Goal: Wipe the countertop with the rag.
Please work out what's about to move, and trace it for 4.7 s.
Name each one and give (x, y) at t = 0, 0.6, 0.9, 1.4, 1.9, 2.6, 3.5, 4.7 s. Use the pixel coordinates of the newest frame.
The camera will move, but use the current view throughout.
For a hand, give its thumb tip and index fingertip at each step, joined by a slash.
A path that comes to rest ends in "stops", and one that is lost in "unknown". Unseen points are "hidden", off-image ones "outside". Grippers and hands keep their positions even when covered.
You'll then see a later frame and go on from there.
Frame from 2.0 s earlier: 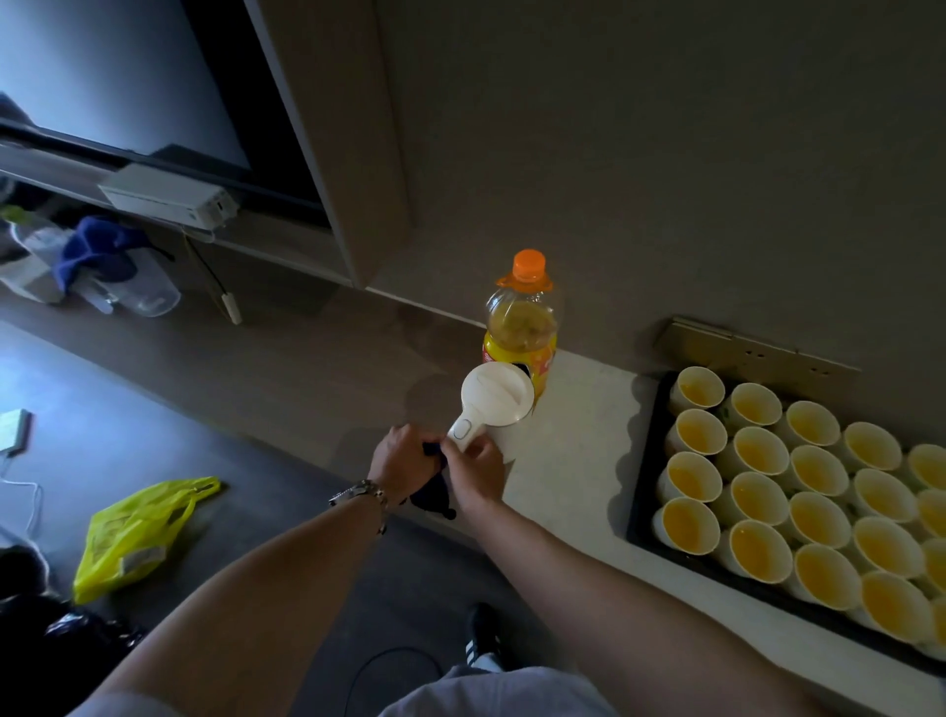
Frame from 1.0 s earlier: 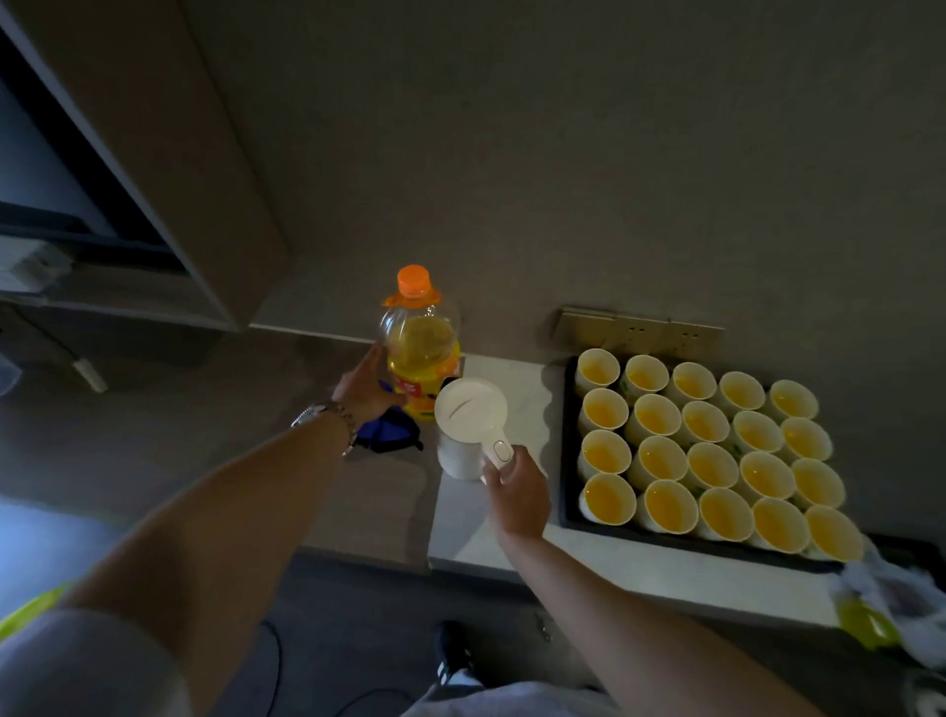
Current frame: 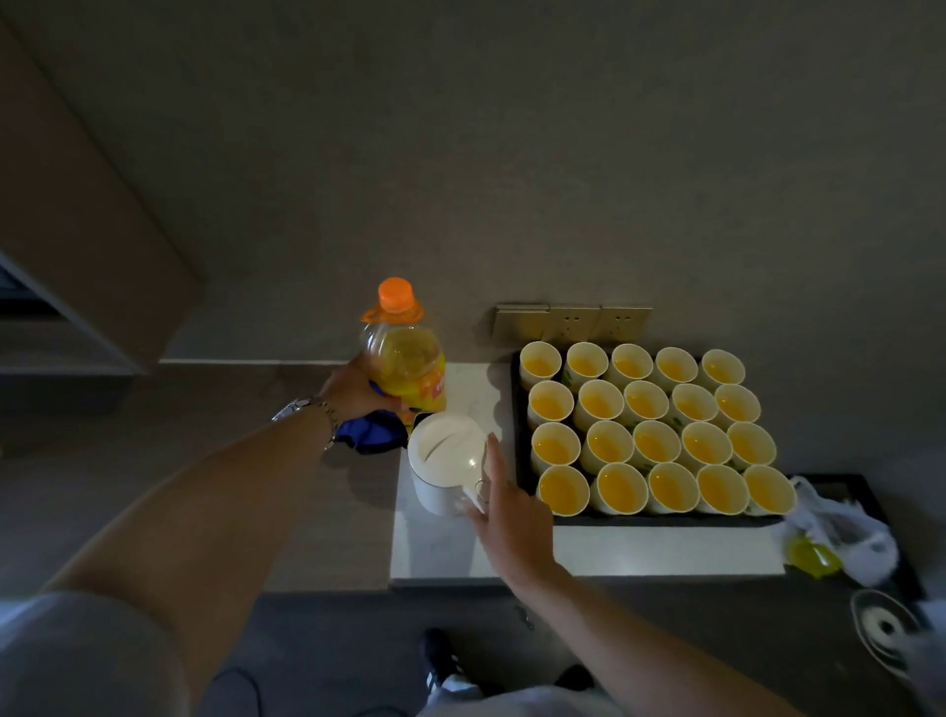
white electric kettle: (446, 461) (460, 456) (471, 448) (487, 432) (485, 427) (486, 432) (495, 438) (495, 438)
orange juice bottle: (404, 353) (471, 350) (486, 343) (495, 334) (494, 334) (542, 354) stops
blue and dark gray rag: (372, 432) (372, 432) (372, 432) (372, 432) (372, 432) (445, 446) (606, 446) (859, 405)
left hand: (413, 411)/(390, 364) (458, 406)/(445, 357) (474, 397)/(456, 350) (477, 390)/(466, 344) (462, 399)/(456, 347) (438, 397)/(430, 391) (489, 327)/(478, 324) (508, 334)/(521, 294)
right hand: (455, 498)/(493, 433) (453, 478)/(502, 417) (464, 467)/(512, 407) (479, 450)/(529, 394) (477, 445)/(530, 390) (471, 438)/(537, 374) (476, 350)/(472, 349) (515, 266)/(518, 248)

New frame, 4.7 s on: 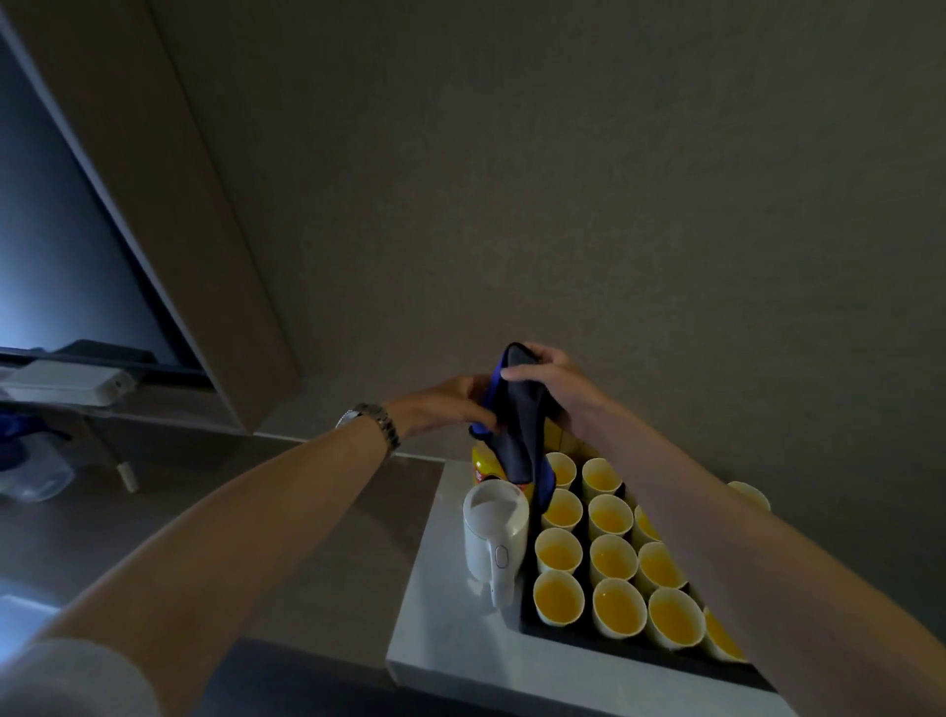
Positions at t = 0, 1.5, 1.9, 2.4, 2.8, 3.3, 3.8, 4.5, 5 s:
blue and dark gray rag: (517, 421) (527, 384) (543, 388) (560, 394) (569, 401) (589, 405) (564, 427) (582, 425) (581, 423)
left hand: (497, 429)/(513, 400) (518, 338)/(518, 340) (506, 348)/(514, 352) (507, 379)/(504, 358) (510, 386)/(502, 382) (541, 379)/(543, 363) (594, 370)/(604, 374) (557, 358)/(565, 412) (562, 384)/(572, 396)
right hand: (497, 376)/(503, 364) (580, 406)/(612, 358) (616, 368)/(649, 333) (630, 377)/(639, 340) (649, 387)/(635, 370) (673, 409)/(652, 398) (564, 453)/(556, 411) (588, 394)/(586, 389) (611, 420)/(617, 399)

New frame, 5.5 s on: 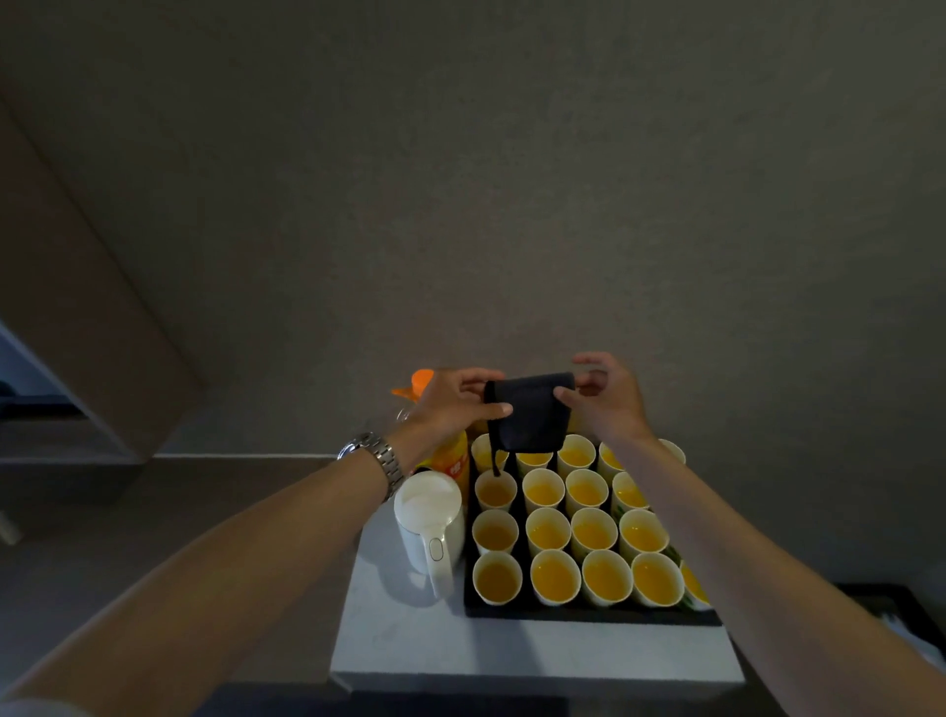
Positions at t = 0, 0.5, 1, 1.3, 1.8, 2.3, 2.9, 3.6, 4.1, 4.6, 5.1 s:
blue and dark gray rag: (528, 412) (534, 410) (514, 450) (473, 511) (426, 601) (415, 638) (413, 650) (416, 630) (421, 624) (421, 613) (419, 595)
left hand: (507, 410)/(505, 379) (508, 394)/(506, 393) (496, 446)/(485, 419) (458, 503)/(446, 478) (408, 591)/(403, 584) (400, 625)/(393, 618) (398, 636)/(391, 624) (402, 641)/(400, 608) (419, 652)/(425, 600) (425, 640)/(428, 599) (459, 611)/(463, 587)
right hand: (556, 394)/(573, 361) (574, 376)/(568, 383) (540, 420)/(542, 417) (496, 501)/(500, 477) (447, 586)/(459, 561) (437, 622)/(442, 609) (444, 633)/(447, 637) (425, 651)/(436, 623) (426, 666)/(438, 607) (421, 640)/(427, 610) (452, 618)/(458, 607)

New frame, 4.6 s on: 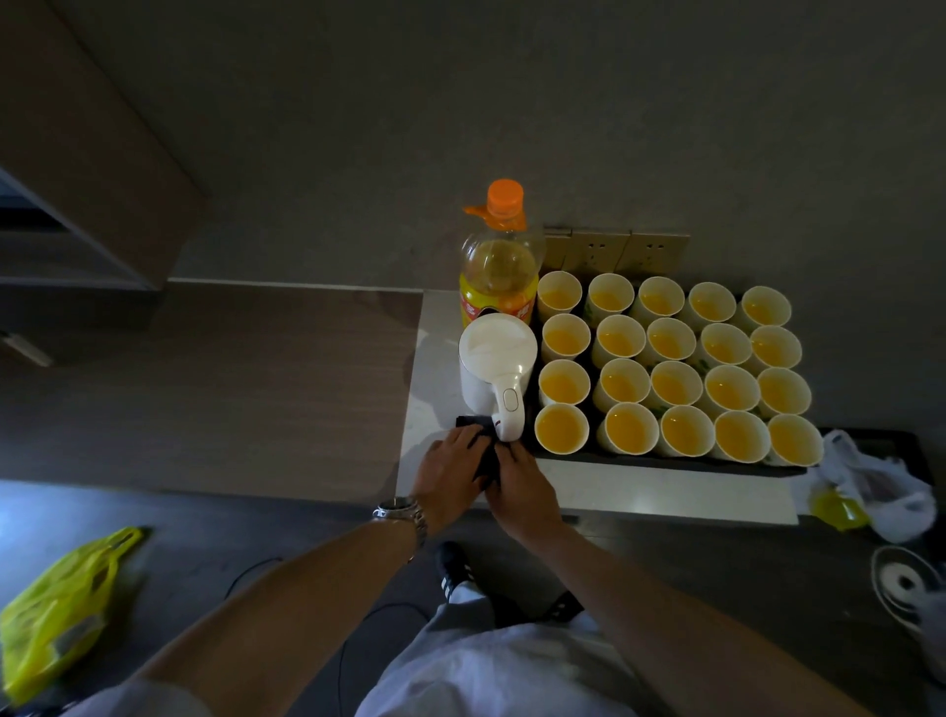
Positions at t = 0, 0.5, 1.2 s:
left hand: (490, 475)/(491, 439) (534, 458)/(536, 434) (548, 440)/(548, 398)
right hand: (485, 474)/(490, 448) (525, 462)/(529, 452) (551, 451)/(592, 410)

